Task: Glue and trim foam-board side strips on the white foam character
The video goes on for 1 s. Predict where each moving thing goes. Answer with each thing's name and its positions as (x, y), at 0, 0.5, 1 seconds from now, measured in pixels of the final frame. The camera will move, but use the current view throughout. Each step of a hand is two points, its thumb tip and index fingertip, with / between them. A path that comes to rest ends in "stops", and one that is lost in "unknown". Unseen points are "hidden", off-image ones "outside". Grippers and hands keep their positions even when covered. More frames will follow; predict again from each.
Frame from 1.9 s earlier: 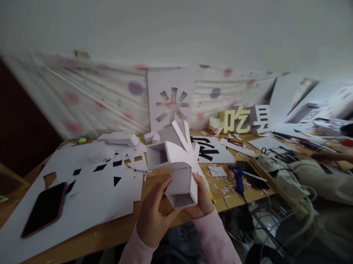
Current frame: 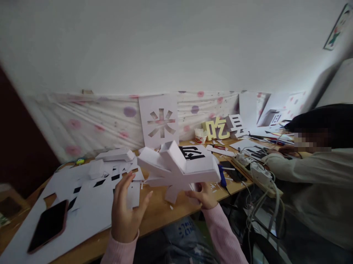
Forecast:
white foam 3D character: (176, 173) (163, 186) (161, 181)
left hand: (149, 189)/(135, 173) (152, 193)/(135, 172) (137, 182)/(129, 169)
right hand: (187, 192)/(189, 178) (177, 197)/(179, 178) (182, 183)/(187, 172)

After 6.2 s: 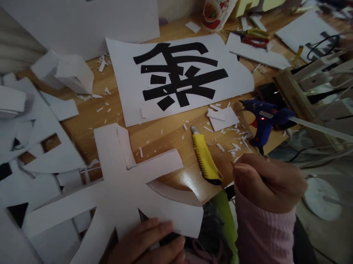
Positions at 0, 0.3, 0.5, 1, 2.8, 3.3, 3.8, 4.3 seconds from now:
white foam 3D character: hidden (123, 187) (123, 187) (123, 187) (123, 187) (122, 174) (113, 161) hidden
yellow utility knife: (205, 157) (205, 157) (205, 157) (205, 157) (203, 154) (231, 157) (216, 189) (199, 227)
right hand: (234, 162)/(242, 182) outside/(220, 261) unknown

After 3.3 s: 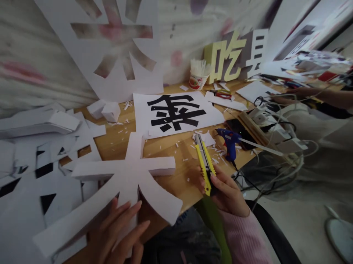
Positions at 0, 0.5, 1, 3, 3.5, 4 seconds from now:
white foam 3D character: (131, 171) (126, 163) hidden (130, 158) (131, 159) (132, 159)
yellow utility knife: (205, 161) (196, 185) (183, 212) (192, 207) (204, 197) (198, 207)
left hand: (131, 227)/(145, 223) (116, 214)/(130, 200) unknown
right hand: (211, 173)/(203, 164) (199, 188)/(194, 188) (183, 219)/(176, 195) (194, 214)/(186, 190) (198, 201)/(196, 181) (182, 217)/(184, 220)

